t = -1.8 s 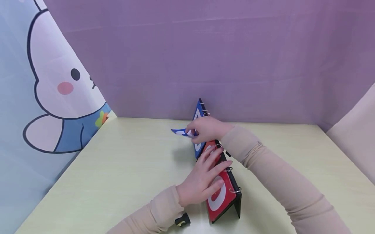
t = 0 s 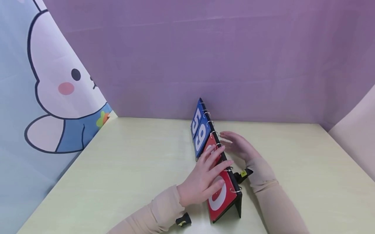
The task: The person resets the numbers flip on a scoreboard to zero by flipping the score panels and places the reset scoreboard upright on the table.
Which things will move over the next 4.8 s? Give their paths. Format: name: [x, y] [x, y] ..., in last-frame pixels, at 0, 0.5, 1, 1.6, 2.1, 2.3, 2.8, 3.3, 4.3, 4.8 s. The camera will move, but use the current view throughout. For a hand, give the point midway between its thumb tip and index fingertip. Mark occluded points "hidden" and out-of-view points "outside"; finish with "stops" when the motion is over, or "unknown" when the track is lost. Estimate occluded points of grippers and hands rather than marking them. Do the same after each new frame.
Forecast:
blue number card 9/0: hidden hidden hidden [223, 133] [227, 126] [229, 121] [233, 110] [231, 104] [185, 119] [201, 136]
right hand: [221, 133] [220, 135] [224, 135] [230, 134] [237, 127] [243, 118] [229, 111] [213, 117] [206, 123] [206, 124]

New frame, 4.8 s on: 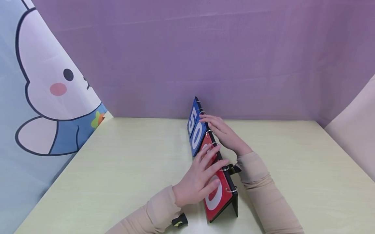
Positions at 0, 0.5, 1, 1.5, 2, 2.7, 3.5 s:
blue number card 5/6: hidden hidden hidden hidden [210, 122] [214, 116] [217, 117]
right hand: [202, 123] [214, 122] [214, 125] [219, 123] [220, 125] [223, 125] [225, 121]

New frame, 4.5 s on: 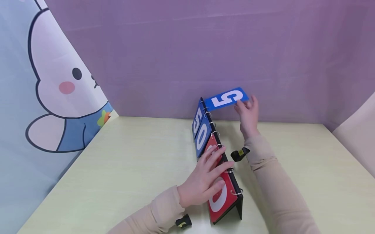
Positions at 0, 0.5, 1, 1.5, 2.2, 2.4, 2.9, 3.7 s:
blue number card 5/6: [227, 99] [218, 87] [198, 95] [183, 109] [197, 121] stops
right hand: [244, 97] [217, 91] [202, 105] [198, 110] [211, 110] [215, 121] [218, 125] [214, 128]

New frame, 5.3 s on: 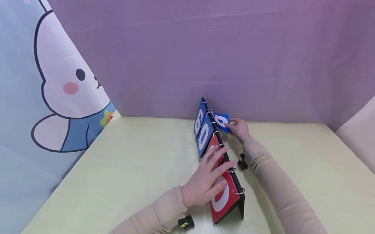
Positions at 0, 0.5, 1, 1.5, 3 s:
blue number card 6/7: [221, 121] [222, 113] [229, 100] [226, 95] [187, 97]
right hand: [226, 123] [232, 117] [233, 100] [217, 103] [203, 111]

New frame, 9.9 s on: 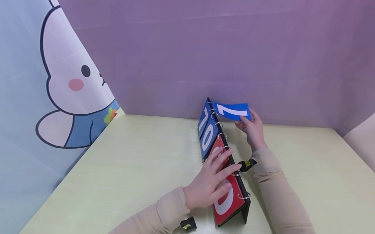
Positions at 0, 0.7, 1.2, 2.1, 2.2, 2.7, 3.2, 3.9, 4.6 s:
blue number card 7/8: [232, 111] [230, 90] [214, 85] [191, 111] [194, 115] [199, 117] [204, 119] stops
right hand: [243, 112] [226, 95] [213, 105] [206, 110] [206, 109] [207, 108] [225, 118] [224, 127] [229, 127]

